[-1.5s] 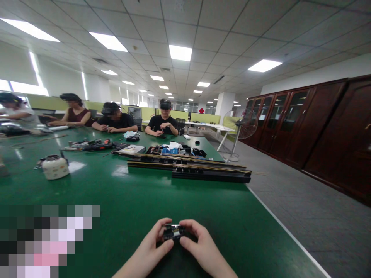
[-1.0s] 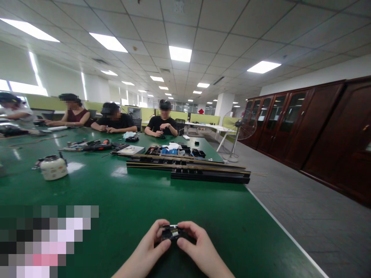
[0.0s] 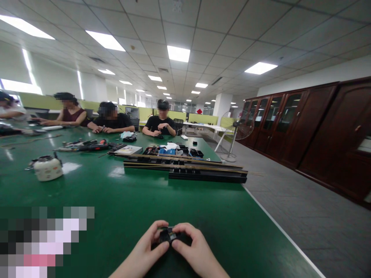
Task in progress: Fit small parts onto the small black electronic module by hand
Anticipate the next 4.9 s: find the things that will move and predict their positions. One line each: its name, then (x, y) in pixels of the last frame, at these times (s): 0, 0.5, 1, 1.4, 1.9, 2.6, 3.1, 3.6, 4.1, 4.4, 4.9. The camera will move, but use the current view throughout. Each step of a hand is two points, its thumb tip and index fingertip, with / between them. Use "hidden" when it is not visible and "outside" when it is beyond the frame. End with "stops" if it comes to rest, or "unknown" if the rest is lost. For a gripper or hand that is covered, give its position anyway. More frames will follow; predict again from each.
small grey metal part: (172, 236) (173, 236) (180, 227) (196, 213) (202, 210) (180, 225) (172, 237) (171, 231) stops
left hand: (170, 242)/(170, 226) (170, 241)/(170, 227) (169, 239)/(169, 226) (169, 240)/(169, 225) (169, 241)/(169, 226) (169, 242)/(170, 227) (169, 241)/(170, 227) (166, 235)/(167, 224) (169, 238)/(169, 225) stops
right hand: (174, 243)/(171, 233) (174, 243)/(171, 233) (179, 232)/(178, 223) (195, 216)/(195, 206) (202, 212)/(200, 204) (178, 230)/(178, 220) (175, 245)/(169, 236) (177, 237)/(175, 223) (177, 232)/(176, 222) stops

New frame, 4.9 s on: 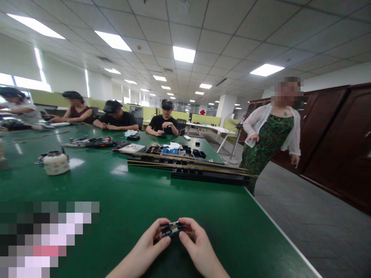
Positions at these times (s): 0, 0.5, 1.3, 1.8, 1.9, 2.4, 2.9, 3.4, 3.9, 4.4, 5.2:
small grey metal part: (174, 229) (174, 231) (175, 233) (187, 221) (189, 218) (202, 212) (188, 222) (174, 235) (175, 237) (174, 229) (176, 228)
right hand: (179, 232)/(177, 221) (178, 235)/(176, 222) (178, 239)/(174, 231) (187, 223)/(185, 216) (189, 220)/(188, 213) (202, 213)/(201, 204) (188, 224)/(187, 218) (175, 239)/(170, 232) (176, 244)/(170, 234) (180, 231)/(178, 219) (181, 228)/(182, 217)

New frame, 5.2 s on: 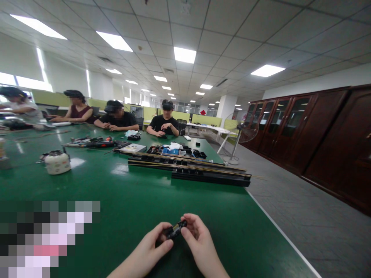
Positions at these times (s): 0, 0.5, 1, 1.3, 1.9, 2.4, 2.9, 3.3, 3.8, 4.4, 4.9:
small black electronic module: (175, 229) (171, 230) (174, 229) (173, 231) (173, 228) (173, 226) (172, 226) (168, 230) stops
small grey metal part: (177, 229) (173, 230) (175, 227) (175, 229) (178, 228) (177, 228) (178, 228) (174, 230) (182, 223) (198, 214) (192, 220)
left hand: (173, 240)/(174, 229) (169, 234)/(169, 223) (171, 237)/(172, 229) (172, 239)/(173, 227) (175, 235)/(173, 222) (174, 227)/(173, 216) (162, 213)/(173, 213) (161, 214)/(169, 218) (163, 215)/(168, 216) (163, 213)/(169, 217) (164, 214)/(171, 218)
right hand: (181, 228)/(183, 217) (179, 235)/(175, 225) (182, 228)/(180, 219) (179, 233)/(178, 220) (180, 233)/(177, 224) (179, 237)/(176, 227) (178, 237)/(176, 227) (177, 238)/(173, 229) (183, 229)/(181, 221) (197, 215)/(196, 210) (191, 222)/(190, 217)

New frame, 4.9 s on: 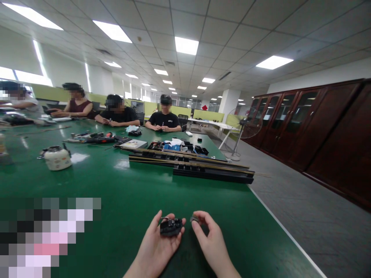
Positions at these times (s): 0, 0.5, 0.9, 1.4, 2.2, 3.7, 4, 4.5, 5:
small grey metal part: (194, 220) (177, 231) (176, 234) (176, 234) (175, 233) (194, 216) (202, 210) (184, 224) (175, 232)
right hand: (193, 222)/(192, 216) (179, 239)/(174, 229) (179, 242)/(172, 232) (179, 242)/(172, 231) (182, 241)/(176, 224) (195, 218)/(194, 209) (202, 214)/(203, 206) (185, 230)/(185, 218) (178, 238)/(173, 229)

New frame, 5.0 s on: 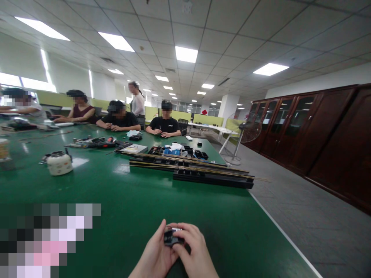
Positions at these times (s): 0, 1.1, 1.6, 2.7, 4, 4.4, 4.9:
small black electronic module: (172, 237) (172, 236) (177, 233) (179, 228) (175, 229) (175, 232) (176, 234)
small grey metal part: (174, 239) (175, 239) (179, 234) (182, 228) (207, 213) (195, 222) (185, 229)
left hand: (169, 222)/(174, 226) (170, 222)/(174, 226) (174, 223)/(176, 221) (178, 234)/(177, 220) (172, 233)/(172, 219) (173, 237)/(173, 222) (176, 241)/(176, 224)
right hand: (178, 245)/(173, 235) (180, 248)/(173, 235) (183, 240)/(181, 223) (185, 231)/(186, 219) (207, 216)/(207, 207) (195, 226)/(195, 217) (186, 233)/(184, 224)

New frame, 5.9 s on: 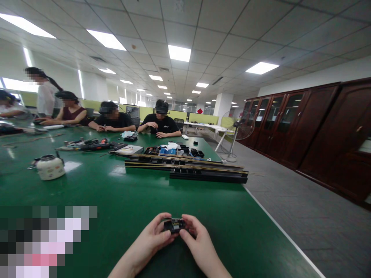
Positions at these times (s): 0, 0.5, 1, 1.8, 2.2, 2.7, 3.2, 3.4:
small grey metal part: (176, 226) (178, 225) (179, 225) (179, 229) (179, 229) (194, 215) (199, 210) (193, 217)
left hand: (172, 232)/(171, 217) (173, 231)/(173, 217) (174, 234)/(174, 224) (176, 236)/(176, 225) (178, 237)/(178, 225) (177, 237)/(176, 225) (175, 236)/(174, 223) (175, 238)/(174, 222)
right hand: (182, 232)/(180, 217) (183, 225)/(183, 217) (182, 229)/(182, 216) (181, 232)/(178, 228) (180, 231)/(177, 229) (194, 216)/(195, 211) (199, 212)/(199, 207) (192, 220)/(192, 214)

